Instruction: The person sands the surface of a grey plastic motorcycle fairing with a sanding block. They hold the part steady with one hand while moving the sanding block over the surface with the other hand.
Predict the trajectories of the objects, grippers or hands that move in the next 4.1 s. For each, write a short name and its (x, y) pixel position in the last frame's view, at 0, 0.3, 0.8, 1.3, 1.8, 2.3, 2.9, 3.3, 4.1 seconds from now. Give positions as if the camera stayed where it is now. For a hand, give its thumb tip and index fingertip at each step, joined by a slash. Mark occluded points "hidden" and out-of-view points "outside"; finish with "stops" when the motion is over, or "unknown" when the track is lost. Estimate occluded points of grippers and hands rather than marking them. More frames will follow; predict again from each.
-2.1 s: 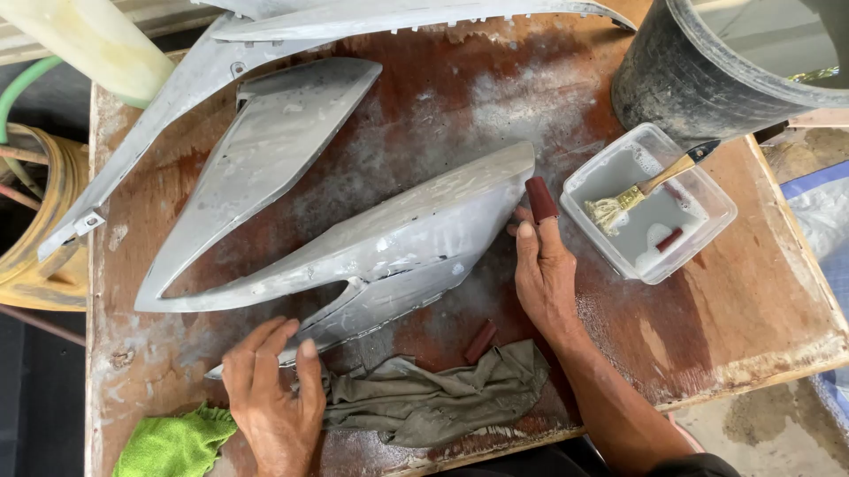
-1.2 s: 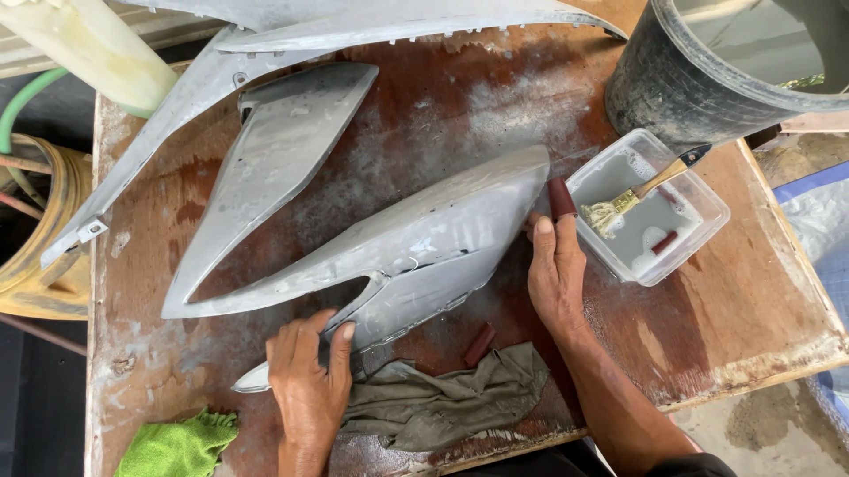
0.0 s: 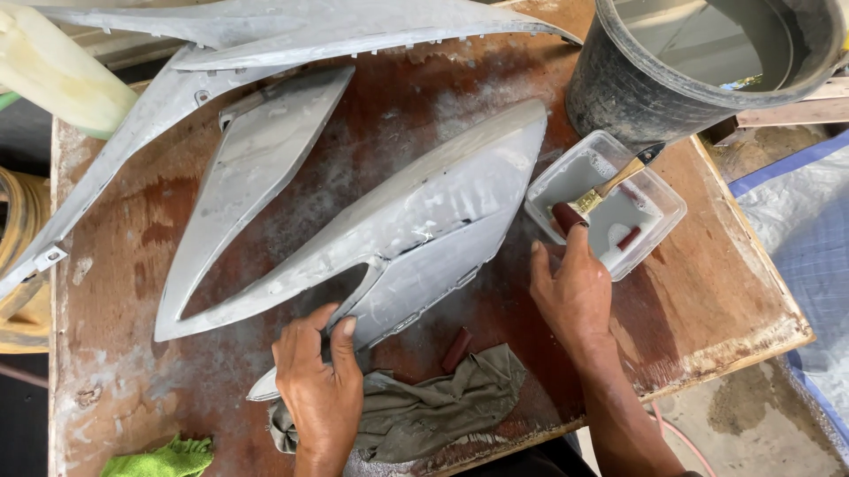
grey V-shaped motorcycle fairing: (382, 227) (380, 217) (377, 206) (392, 179) (402, 173) (416, 184) stops
maroon sandpaper roll: (568, 217) (550, 224) (489, 261) (433, 279) (440, 289) (448, 299) (470, 266) (490, 236) (484, 231)
clear plastic tub with water and a brush: (605, 205) (590, 205) (528, 215) (489, 246) (490, 248) (464, 276) stops
left hand: (352, 324)/(337, 314) (351, 310)/(337, 301) (352, 304)/(337, 293) (374, 272)/(359, 260) (390, 262)/(375, 253) (409, 275)/(392, 260) (411, 275)/(397, 260) (409, 270)/(405, 259) (389, 307)/(392, 264)
right hand: (541, 249)/(564, 223) (539, 257)/(549, 233) (483, 295)/(486, 269) (436, 329)/(442, 309) (435, 339)/(438, 315) (451, 320)/(459, 316) (489, 270)/(509, 283) (480, 266)/(478, 248) (460, 275)/(482, 215)

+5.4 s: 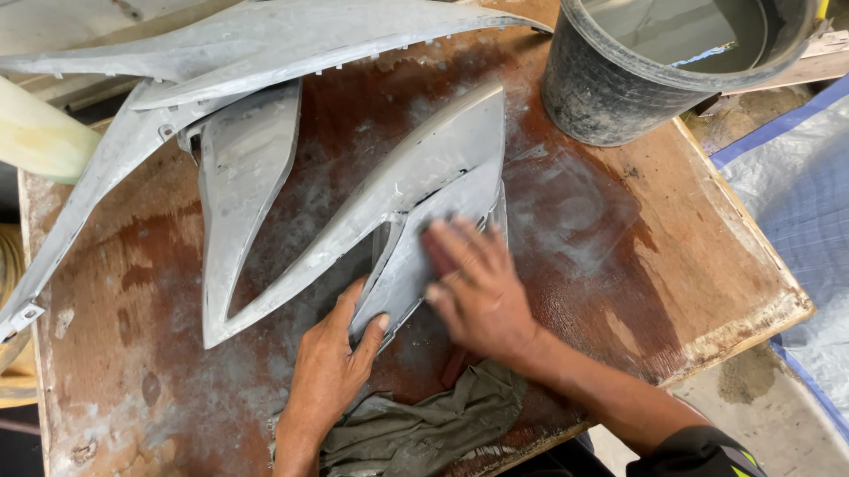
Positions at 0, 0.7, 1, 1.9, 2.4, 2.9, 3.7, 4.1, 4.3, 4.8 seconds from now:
grey V-shaped motorcycle fairing: (387, 196) (387, 196) (384, 195) (383, 200) (380, 198) (377, 200) (372, 200) (370, 202) (358, 208) (353, 208)
maroon sandpaper roll: (439, 252) (449, 222) (416, 281) (430, 248) (426, 245) (475, 243) (491, 242) (405, 319) (401, 321) (384, 341)
left hand: (383, 324)/(370, 282) (377, 321)/(367, 281) (378, 320)/(366, 281) (378, 322)/(363, 280) (376, 322)/(362, 280) (377, 320)/(360, 281) (329, 377)/(334, 355) (314, 357)/(354, 329) (307, 357)/(350, 336) (310, 341)/(356, 357)
right hand: (429, 287)/(444, 288) (436, 267)/(443, 215) (417, 317)/(411, 259) (426, 291)/(422, 230) (421, 286)/(420, 229) (475, 263)/(476, 258) (491, 255)/(519, 280) (406, 358)/(388, 303) (405, 352)/(383, 307) (393, 357)/(366, 336)

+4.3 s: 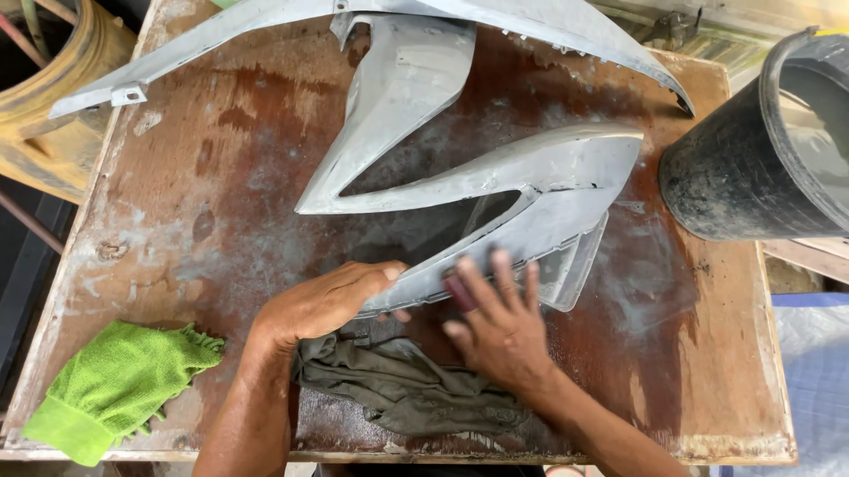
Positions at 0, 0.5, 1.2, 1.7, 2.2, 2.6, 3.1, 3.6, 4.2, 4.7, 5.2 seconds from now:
grey V-shaped motorcycle fairing: (504, 172) (506, 170) (507, 168) (513, 163) (513, 164) (511, 163) (507, 162) (504, 165) (519, 167) (498, 167) (489, 164)
maroon sandpaper roll: (459, 291) (437, 301) (399, 310) (382, 310) (401, 305) (396, 302) (439, 282) (467, 272) (511, 243) (505, 241) (509, 234)
left hand: (387, 274)/(420, 279) (396, 262)/(417, 300) (381, 243)/(416, 248) (369, 236)/(416, 258) (373, 236)/(411, 258) (375, 241)/(409, 257) (379, 238)/(422, 258) (381, 241)/(416, 258) (378, 249)/(414, 277) (406, 297)/(415, 284) (406, 294)/(410, 285)
right hand: (447, 321)/(449, 271) (436, 319)/(424, 288) (409, 315)/(385, 301) (398, 313)/(375, 297) (409, 309)/(391, 293) (403, 309)/(386, 292) (442, 293)/(428, 273) (465, 279)/(459, 259) (502, 258)/(501, 260) (462, 279)/(513, 221) (469, 270)/(508, 225)

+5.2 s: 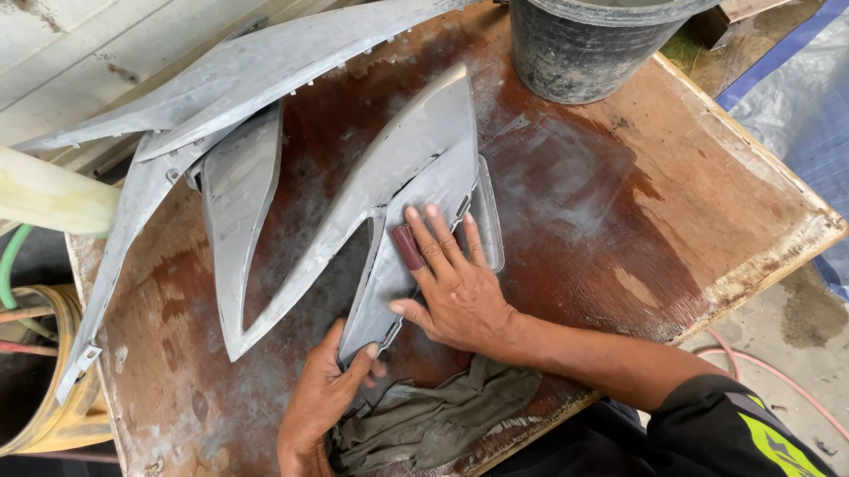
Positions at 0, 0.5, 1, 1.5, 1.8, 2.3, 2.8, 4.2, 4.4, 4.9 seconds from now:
maroon sandpaper roll: (407, 246) (413, 235) (425, 203) (445, 183) (411, 217) (436, 190) (433, 202) (453, 190) (441, 198) (426, 206)
right hand: (392, 304)/(404, 237) (399, 287)/(408, 217) (408, 255)/(419, 182) (416, 232)/(446, 166) (394, 272)/(430, 257) (411, 242)/(433, 169) (407, 254)/(431, 179) (420, 239)/(457, 194) (411, 254)/(439, 185) (399, 262)/(425, 194)

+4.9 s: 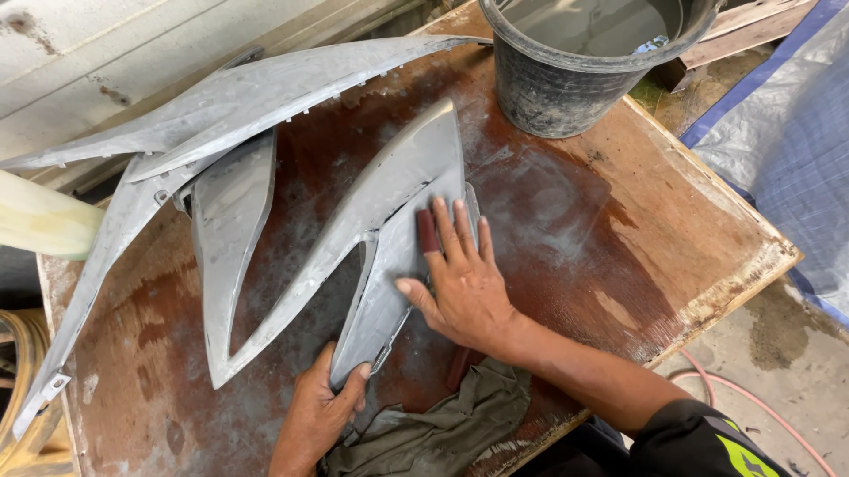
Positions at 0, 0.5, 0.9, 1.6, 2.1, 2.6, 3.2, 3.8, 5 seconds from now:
maroon sandpaper roll: (427, 231) (417, 232) (422, 221) (463, 180) (461, 175) (459, 201) (432, 240) (434, 246) (450, 209)
right hand: (401, 283)/(426, 219) (398, 285)/(414, 220) (403, 273)/(418, 210) (432, 215)/(466, 224) (436, 213)/(462, 191) (425, 241)/(461, 238) (399, 292)/(433, 245) (400, 296)/(441, 282) (419, 252)/(455, 261)

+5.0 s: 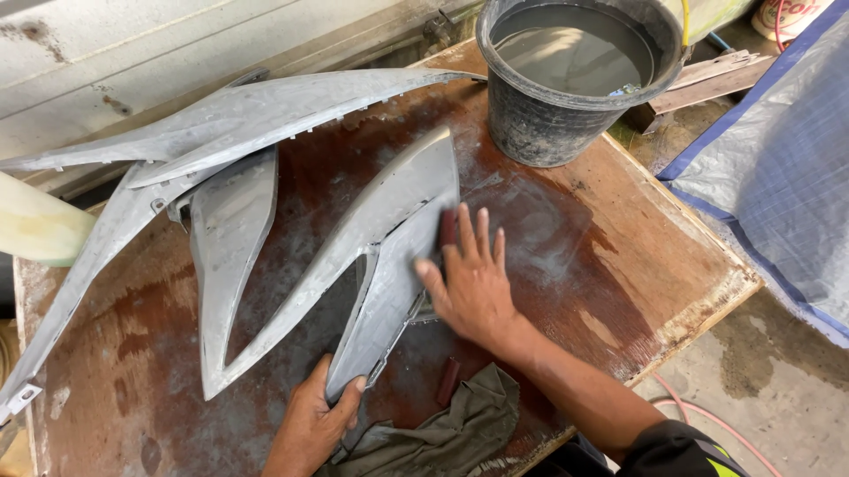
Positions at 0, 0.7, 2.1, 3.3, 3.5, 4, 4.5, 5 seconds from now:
grey V-shaped motorcycle fairing: (353, 236) (357, 234) (362, 237) (369, 238) (375, 238) (382, 235) stops
maroon sandpaper roll: (448, 227) (448, 228) (444, 248) (415, 279) (436, 250) (438, 241) (440, 238) (428, 243)
left hand: (360, 384)/(360, 380) (362, 384)/(362, 379) (366, 388)/(364, 386) (375, 385)/(374, 380) (381, 382)/(381, 378) (389, 382)/(383, 378) stops
right hand: (419, 266)/(449, 278) (418, 267)/(449, 271) (413, 287)/(451, 287) (387, 330)/(415, 294) (407, 293)/(436, 268) (406, 284)/(440, 256) (407, 281)/(445, 277) (403, 290)/(434, 240)

